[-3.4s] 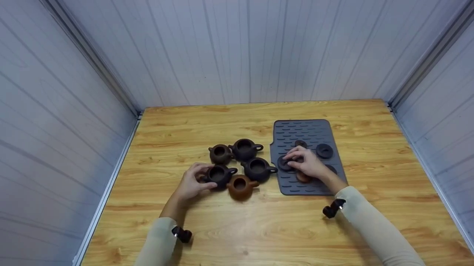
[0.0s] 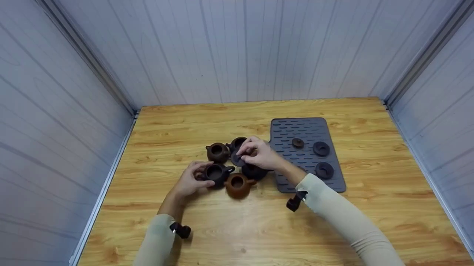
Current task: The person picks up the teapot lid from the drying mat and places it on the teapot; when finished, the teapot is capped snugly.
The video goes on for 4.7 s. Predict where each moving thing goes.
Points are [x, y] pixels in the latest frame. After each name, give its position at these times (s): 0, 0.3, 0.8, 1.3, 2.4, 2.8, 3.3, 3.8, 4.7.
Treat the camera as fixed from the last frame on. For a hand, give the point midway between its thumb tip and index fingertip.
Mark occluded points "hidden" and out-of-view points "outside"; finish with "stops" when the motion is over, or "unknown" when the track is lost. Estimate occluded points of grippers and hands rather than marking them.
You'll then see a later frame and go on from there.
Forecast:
dark round teapot lid: [238, 159] [230, 161] [218, 165] [213, 167] [212, 172] stops
right hand: [237, 155] [230, 157] [218, 161] [212, 162] stops

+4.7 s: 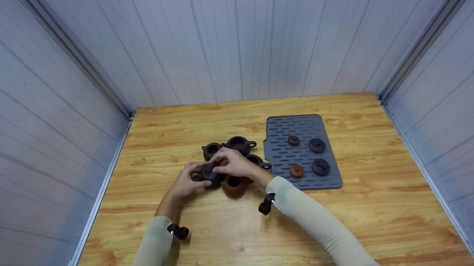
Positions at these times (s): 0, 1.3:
left hand: [207, 171] [199, 155]
right hand: [209, 166] [240, 150]

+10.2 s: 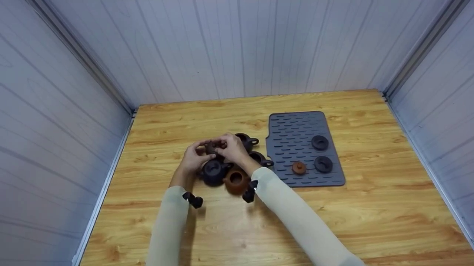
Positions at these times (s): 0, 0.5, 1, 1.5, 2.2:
left hand: [210, 147] [210, 146] [210, 146] [213, 143] [227, 137]
right hand: [211, 144] [212, 144] [214, 145] [222, 144] [243, 141]

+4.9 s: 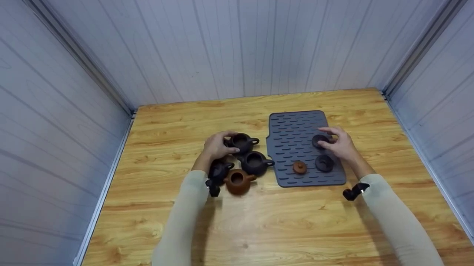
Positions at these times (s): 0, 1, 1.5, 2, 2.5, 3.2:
dark round teapot lid: [320, 142] [320, 143] [319, 143] [319, 142] [315, 140] [302, 134]
right hand: [316, 134] [316, 140] [318, 139] [317, 138] [314, 135] [300, 131]

